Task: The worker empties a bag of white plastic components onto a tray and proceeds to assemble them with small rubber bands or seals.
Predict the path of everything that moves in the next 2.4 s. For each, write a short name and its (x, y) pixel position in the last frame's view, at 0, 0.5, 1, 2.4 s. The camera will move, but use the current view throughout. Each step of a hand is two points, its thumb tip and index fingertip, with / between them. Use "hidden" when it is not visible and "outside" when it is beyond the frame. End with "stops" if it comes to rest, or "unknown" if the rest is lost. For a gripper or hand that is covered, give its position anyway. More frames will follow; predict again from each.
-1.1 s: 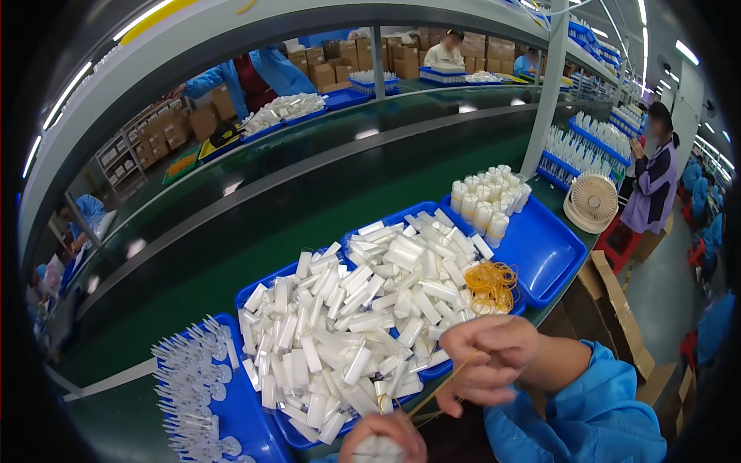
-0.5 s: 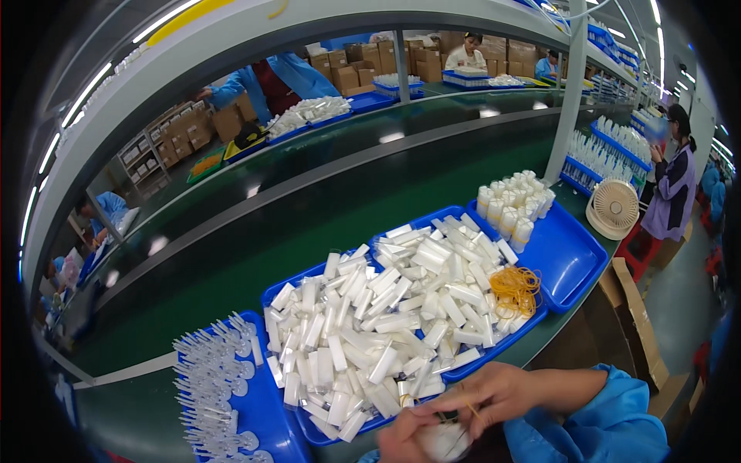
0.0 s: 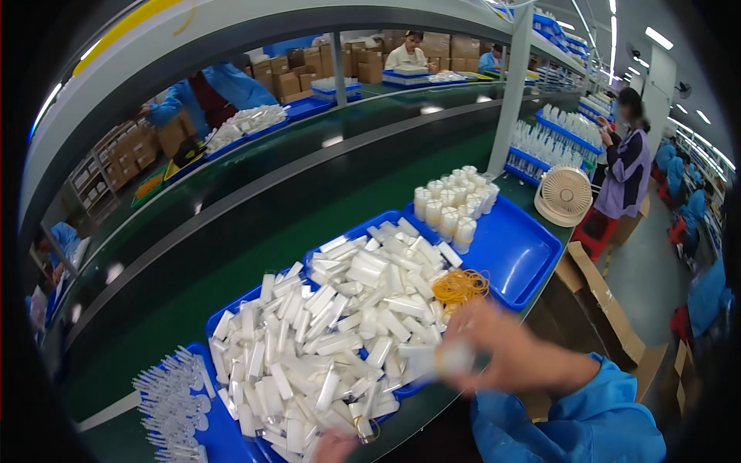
bundle of white plastic tubes: (441, 360) (490, 227) stops
left hand: outside/(338, 443) (223, 435)/(214, 416) (198, 417)/(192, 405) (367, 443)/(356, 432)
right hand: (460, 370)/(453, 341) (488, 232)/(493, 211) (408, 254)/(401, 232) (357, 269)/(343, 261)

